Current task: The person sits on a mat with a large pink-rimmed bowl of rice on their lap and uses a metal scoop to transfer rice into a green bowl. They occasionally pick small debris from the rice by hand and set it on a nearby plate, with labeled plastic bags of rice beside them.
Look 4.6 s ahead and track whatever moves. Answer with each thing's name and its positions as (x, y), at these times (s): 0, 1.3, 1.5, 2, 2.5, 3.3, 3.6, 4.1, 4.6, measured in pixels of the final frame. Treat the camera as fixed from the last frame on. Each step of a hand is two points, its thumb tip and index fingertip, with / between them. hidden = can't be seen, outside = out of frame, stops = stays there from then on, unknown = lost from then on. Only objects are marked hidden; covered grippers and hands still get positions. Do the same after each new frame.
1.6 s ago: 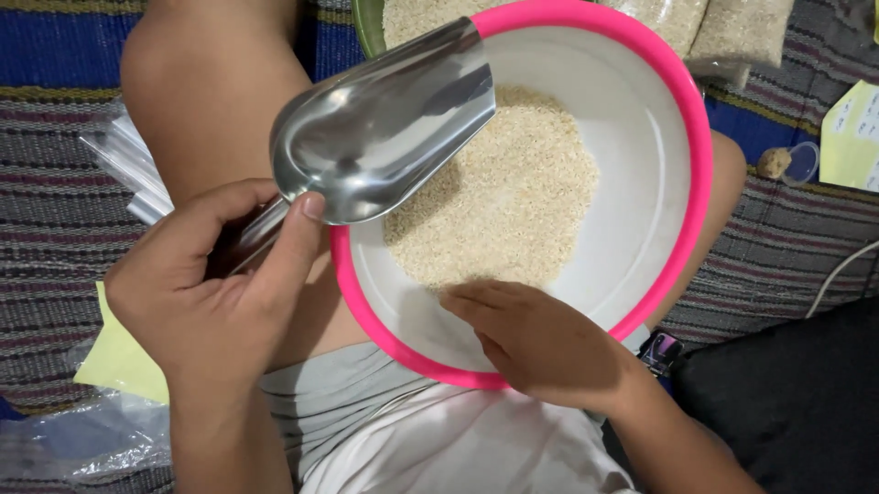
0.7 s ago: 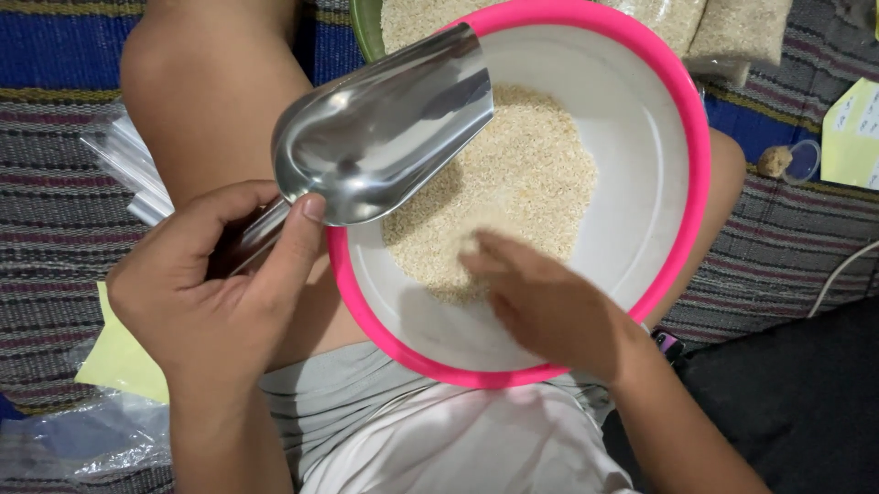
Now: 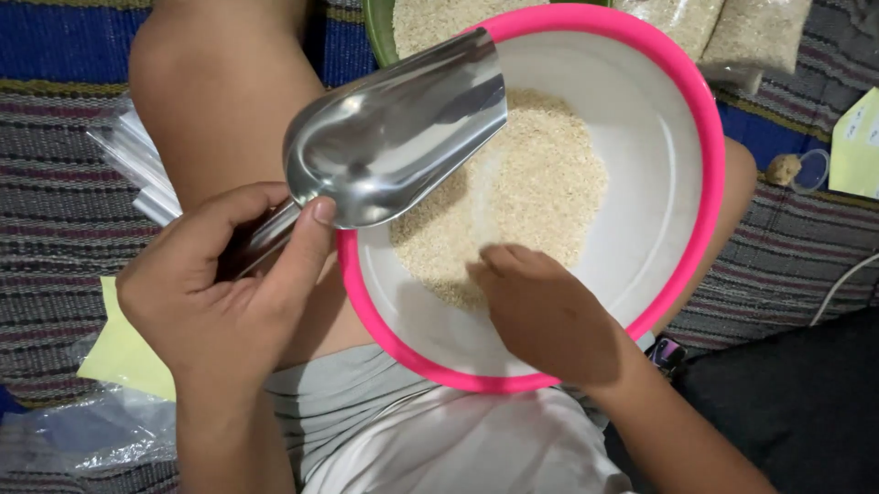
metal scoop: (380, 140) (354, 132) (357, 129) (354, 129) (380, 154) (370, 118) (408, 92) (654, 397) (685, 456)
large pink-rimmed white bowl: (532, 199) (532, 199) (532, 199) (532, 199) (532, 199) (532, 199) (522, 162) (705, 447) outside
left hand: (319, 204)/(279, 187) (289, 203)/(248, 189) (291, 202)/(252, 191) (288, 203)/(250, 194) (310, 232)/(270, 209) (371, 246)/(317, 195) (339, 222)/(321, 170) (440, 445)/(441, 429) (454, 468)/(472, 466)
right hand: (493, 295)/(472, 272) (527, 230)/(525, 151) (491, 279)/(463, 250) (474, 314)/(428, 293) (436, 284)/(389, 231) (591, 255)/(600, 222) (650, 255)/(638, 243) (799, 424)/(811, 409) (792, 436)/(805, 414)

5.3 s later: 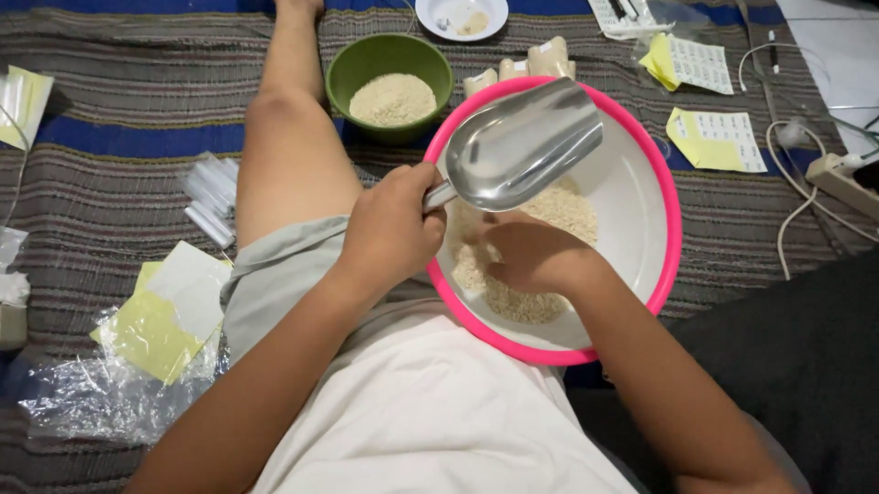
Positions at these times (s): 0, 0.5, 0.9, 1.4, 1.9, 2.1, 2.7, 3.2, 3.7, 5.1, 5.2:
metal scoop: (514, 148) (488, 143) (462, 131) (468, 141) (483, 203) (474, 186) (480, 169) (481, 169) (485, 188) (497, 216) (497, 222)
left hand: (430, 213)/(436, 200) (411, 211)/(417, 197) (394, 207)/(400, 201) (397, 206)/(398, 195) (408, 211)/(417, 198) (399, 205)/(411, 189) (399, 195)/(410, 178) (399, 196)/(410, 179) (405, 199)/(419, 186) (418, 227)/(426, 219) (420, 230)/(427, 221)
right hand: (485, 269)/(474, 241) (545, 266)/(528, 254) (528, 295)/(529, 238) (546, 307)/(534, 284) (545, 251)/(539, 230) (543, 217)/(538, 193) (541, 226)/(537, 204) (541, 229)/(534, 209) (542, 218)/(538, 203) (550, 263)/(559, 250) (564, 236)/(559, 224)

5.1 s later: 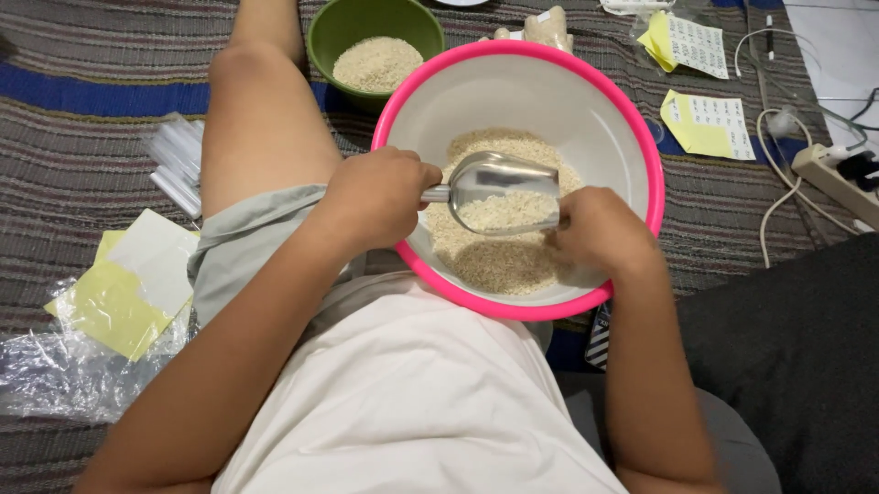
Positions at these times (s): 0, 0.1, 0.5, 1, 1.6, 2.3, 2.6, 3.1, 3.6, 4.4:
metal scoop: (497, 193) (497, 200) (494, 207) (499, 206) (485, 209) (484, 209) (493, 204) (499, 184) (509, 121) (369, 66)
large pink-rimmed white bowl: (518, 180) (518, 180) (518, 180) (518, 180) (518, 180) (518, 180) (518, 180) (518, 180) (515, 194) (550, 234)
left hand: (414, 202)/(423, 194) (416, 205)/(424, 196) (420, 206)/(428, 198) (414, 207)/(422, 204) (413, 206)/(419, 194) (411, 205)/(418, 203) (412, 202)/(418, 206) (392, 193)/(406, 201) (381, 159)/(404, 147) (356, 91)/(340, 91)
right hand: (548, 246)/(558, 234) (565, 219)/(559, 206) (546, 192)/(549, 167) (569, 176)/(547, 173) (535, 219)/(490, 193) (526, 211)/(493, 199) (544, 190)/(518, 180) (642, 139)/(642, 129) (634, 262)/(619, 253) (653, 308)/(646, 295)

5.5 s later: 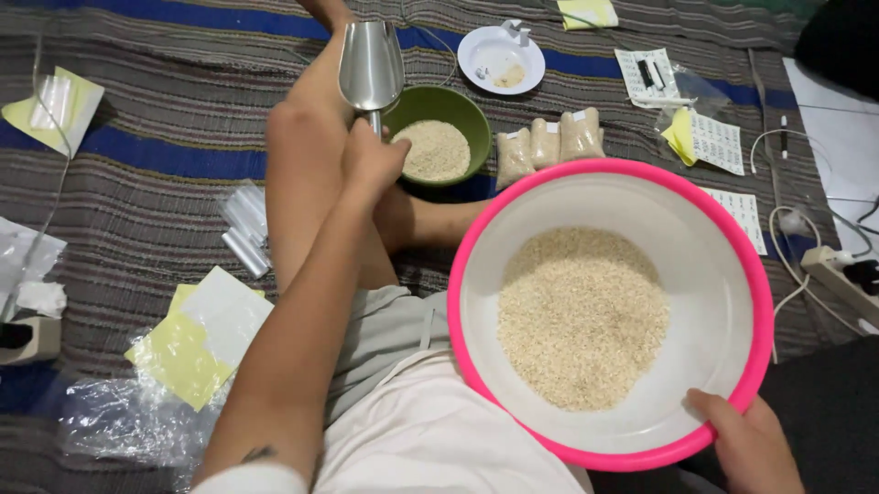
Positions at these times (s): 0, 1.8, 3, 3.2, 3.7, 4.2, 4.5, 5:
metal scoop: (371, 71) outside (356, 69) (376, 50) (488, 187) (486, 213) stops
large pink-rimmed white bowl: (610, 314) (847, 253) (488, 219) (484, 201) (472, 173) stops
green bowl: (434, 136) (474, 12) (410, 56) stops
left hand: (402, 144)/(382, 137) outside (372, 120)/(355, 126) (392, 85)/(375, 108) (461, 189)/(436, 209) (456, 206)/(437, 227) (453, 212)/(435, 234) (453, 213)/(436, 237)
right hand: (705, 404)/(700, 389) (862, 404)/(828, 405) (587, 255)/(580, 247) (582, 248)/(579, 238) (487, 285)/(504, 251) (503, 278)/(503, 267) (516, 229)/(517, 213) (530, 216)/(524, 196)

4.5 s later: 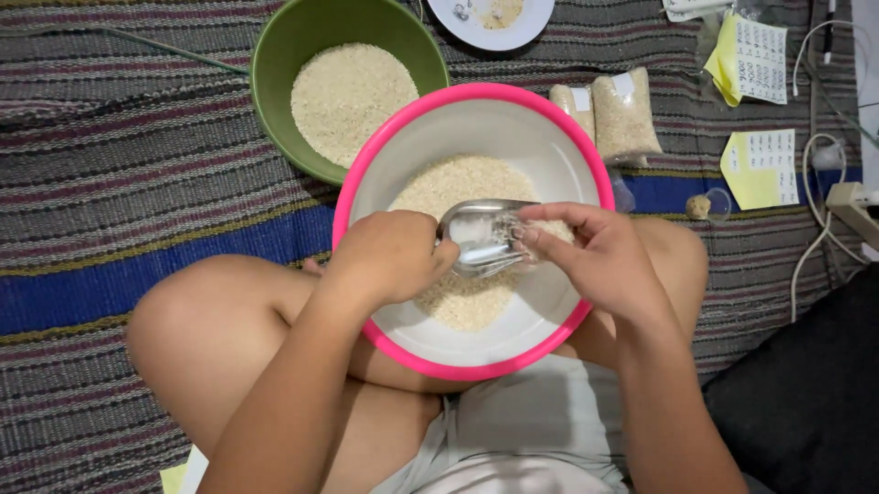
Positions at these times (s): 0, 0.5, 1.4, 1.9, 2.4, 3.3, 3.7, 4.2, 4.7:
metal scoop: (483, 237) (486, 239) (483, 216) (485, 216) (485, 218) (482, 221) (487, 206) (369, 87) (332, 90)
left hand: (445, 242)/(419, 254) (448, 248)/(422, 261) (442, 237)/(418, 248) (443, 237)/(420, 247) (443, 238)/(419, 248) (443, 239)/(420, 253) (444, 232)/(421, 250) (335, 158)/(340, 218) (306, 141)/(320, 185)
right hand: (524, 241)/(520, 214) (542, 227)/(532, 199) (501, 303)/(498, 279) (498, 298)/(500, 286) (497, 304)/(495, 294) (528, 279)/(532, 292) (561, 255)/(553, 280) (491, 302)/(478, 275) (482, 308)/(473, 281)

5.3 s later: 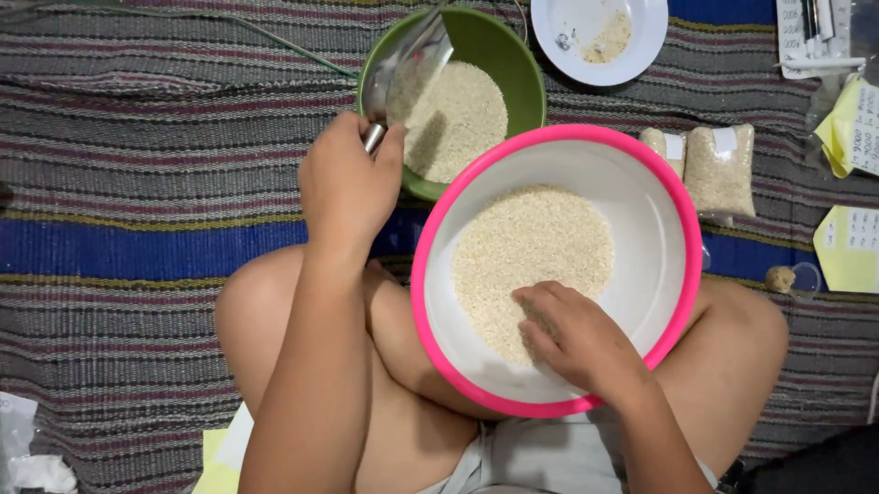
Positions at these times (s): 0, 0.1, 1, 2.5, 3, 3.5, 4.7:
metal scoop: (405, 71) (400, 67) (532, 165) (542, 266) (544, 255) (543, 247) (536, 248)
left hand: (393, 132)/(374, 145) (390, 129)/(366, 132) (465, 196)/(451, 230) (494, 270)/(465, 279) (491, 263)/(466, 268) stops
right hand: (525, 326)/(517, 296) (524, 326)/(516, 289) (530, 319)/(524, 304) (597, 290)/(585, 264) (674, 284)/(657, 274) (550, 331)/(541, 328) (549, 323)/(543, 317)

